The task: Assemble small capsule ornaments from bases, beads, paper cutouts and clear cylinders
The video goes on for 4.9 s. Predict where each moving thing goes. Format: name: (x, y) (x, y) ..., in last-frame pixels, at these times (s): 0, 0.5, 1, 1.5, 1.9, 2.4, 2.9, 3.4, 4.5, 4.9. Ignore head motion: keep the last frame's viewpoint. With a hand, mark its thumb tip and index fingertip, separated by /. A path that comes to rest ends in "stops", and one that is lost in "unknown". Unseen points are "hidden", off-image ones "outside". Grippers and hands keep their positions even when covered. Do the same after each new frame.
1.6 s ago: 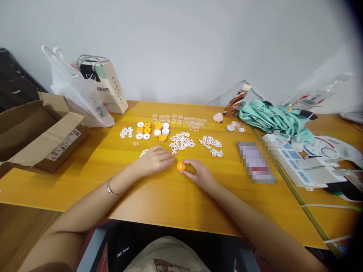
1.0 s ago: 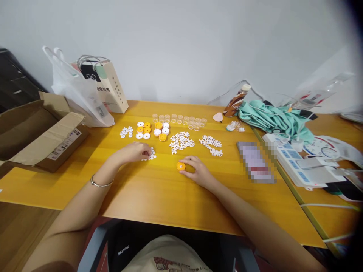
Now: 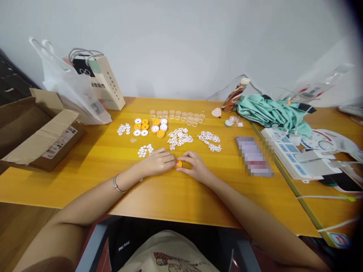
small white bead: (161, 156) (168, 160) (176, 164) stops
small white bead: (141, 180) (141, 180) (156, 172) (171, 165) (182, 160) (181, 159) (178, 162) stops
left hand: (174, 164)/(172, 164) (174, 168)/(176, 168) (141, 183)/(142, 180) (145, 172)/(146, 175) (178, 163)/(182, 163) (180, 165)/(182, 160) (178, 168)/(181, 161) stops
right hand: (177, 169)/(176, 160) (177, 170)/(175, 160) (178, 169)/(176, 160) (178, 169)/(176, 159) (183, 164)/(180, 159) (186, 162)/(182, 160) (184, 166)/(181, 166) (185, 167)/(181, 167) (185, 167)/(178, 164) (182, 168)/(178, 164)

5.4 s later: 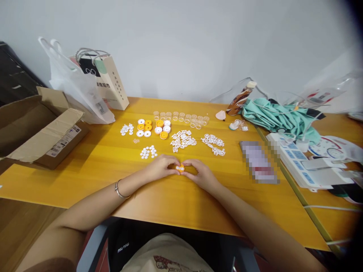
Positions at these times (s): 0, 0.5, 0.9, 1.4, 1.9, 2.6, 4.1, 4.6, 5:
left hand: (181, 172)/(182, 168) (180, 169)/(178, 171) (178, 171)/(178, 172) (178, 174)/(177, 174) (176, 171)/(179, 170) (176, 172)/(177, 174) (181, 172)/(182, 171) stops

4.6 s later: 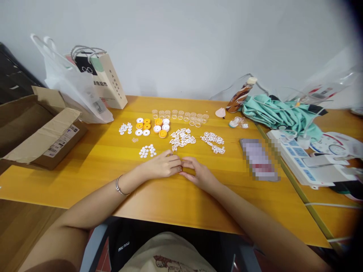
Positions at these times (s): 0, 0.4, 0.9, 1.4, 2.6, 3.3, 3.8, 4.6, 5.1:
orange round base: hidden hidden (179, 169) (177, 168) (178, 167) (180, 168) (181, 165) (183, 164) (187, 161)
white round base: (157, 128) (157, 128) (157, 128) (157, 128) (157, 128) (157, 128) (157, 128) (156, 131) (176, 154)
small white bead: hidden hidden hidden (175, 167) (175, 167) (177, 165) (179, 164) (181, 163) (184, 161)
left hand: (179, 169)/(180, 170) (180, 169)/(181, 168) (179, 167)/(182, 160) (178, 172)/(179, 164) (178, 172)/(180, 165) (179, 167)/(180, 167) (177, 159)/(178, 156) (155, 133)/(153, 133) (174, 156)/(180, 146)
right hand: (182, 173)/(181, 160) (183, 171)/(180, 164) (186, 166)/(183, 166) (184, 169)/(181, 169) (182, 174)/(179, 170) (181, 173)/(182, 157) (181, 170)/(182, 161) (184, 170)/(185, 160) (187, 169)/(188, 159)

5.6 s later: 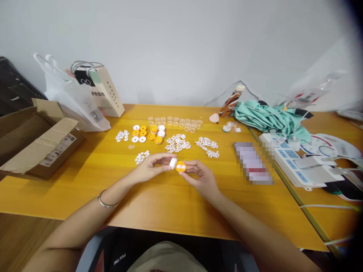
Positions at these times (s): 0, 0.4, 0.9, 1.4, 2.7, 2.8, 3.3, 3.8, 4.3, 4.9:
white round base: (173, 163) (174, 165) (176, 168) (176, 169) (172, 172) stops
patterned paper cutout: hidden hidden hidden hidden hidden hidden hidden hidden (214, 149) (168, 163)
left hand: (171, 167)/(176, 156) (172, 169)/(178, 158) (174, 173)/(182, 162) (173, 173)/(182, 163) (172, 178)/(180, 170) (172, 177)/(179, 170) (171, 176)/(177, 166) (173, 177)/(177, 170) (175, 177)/(177, 163) (169, 164)/(169, 162)
right hand: (181, 174)/(183, 164) (180, 175)/(181, 166) (179, 177)/(179, 166) (178, 177)/(180, 167) (177, 176)/(176, 165) (177, 174)/(178, 165) (209, 148)/(210, 148) (214, 149)/(219, 148) (214, 145)/(219, 144) (180, 160)/(182, 158)

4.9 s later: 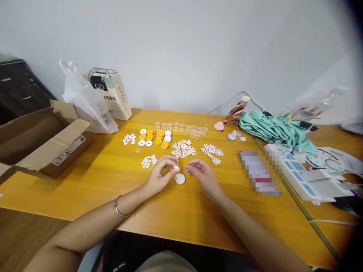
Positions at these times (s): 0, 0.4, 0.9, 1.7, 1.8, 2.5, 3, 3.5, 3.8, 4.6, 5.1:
patterned paper cutout: (176, 168) (172, 160) (176, 162) (180, 168) (181, 168) (180, 168) (181, 168) (180, 172) (181, 173) (180, 172) (180, 169)
patterned paper cutout: hidden (194, 152) (195, 161) (185, 165) (184, 166) (182, 168) (182, 168) (182, 173) (181, 173) (180, 172) (180, 169)
patterned paper cutout: hidden hidden hidden hidden hidden (176, 159) (176, 159) (176, 159) (176, 159) (176, 160) (194, 164)
left hand: (178, 169)/(177, 167) (171, 161)/(172, 159) (173, 162)/(175, 159) (178, 168)/(178, 165) (178, 169)/(178, 165) (178, 171)/(179, 166) (179, 172)/(178, 168) (176, 176)/(181, 173) (175, 175)/(179, 172) (173, 175)/(178, 173) (173, 172)/(176, 170)
right hand: (188, 165)/(189, 164) (198, 155)/(193, 154) (196, 160)/(199, 162) (187, 167)/(186, 162) (186, 168)/(185, 162) (183, 171)/(181, 166) (183, 171)/(183, 166) (184, 170)/(182, 169) (184, 167)/(182, 176) (176, 157)/(173, 159) (194, 162)/(193, 160)

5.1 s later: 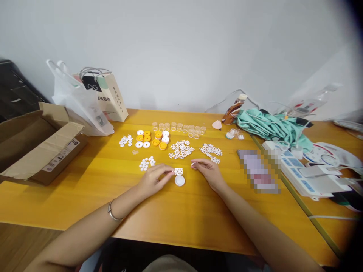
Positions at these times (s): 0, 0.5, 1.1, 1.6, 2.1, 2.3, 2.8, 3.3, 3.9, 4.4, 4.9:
patterned paper cutout: (179, 172) (180, 172) (179, 174) (178, 175) (178, 176) (179, 178) (181, 175) (188, 166) (180, 178) (179, 180) (178, 173)
patterned paper cutout: (179, 172) (180, 172) (180, 174) (178, 175) (178, 176) (179, 178) (181, 175) (188, 166) (180, 178) (179, 180) (178, 173)
patterned paper cutout: (193, 165) (188, 167) (182, 174) (179, 176) (179, 176) (179, 178) (182, 175) (188, 166) (180, 178) (179, 180) (178, 173)
left hand: (172, 174)/(176, 172) (173, 175)/(177, 173) (174, 177)/(178, 175) (175, 176)/(176, 177) (176, 175)/(177, 178) (177, 176)/(177, 180) (176, 173)/(175, 178) (181, 190)/(182, 172) (181, 187)/(181, 178) (181, 187)/(182, 178) (181, 182)/(181, 171)
right hand: (193, 163)/(192, 161) (188, 171)/(189, 163) (182, 179)/(180, 173) (183, 182)/(178, 177) (186, 182)/(178, 178) (188, 181)/(178, 179) (182, 179)/(180, 172) (189, 168)/(186, 162) (182, 177)/(180, 177) (181, 181)/(181, 182) (183, 176)/(184, 166)

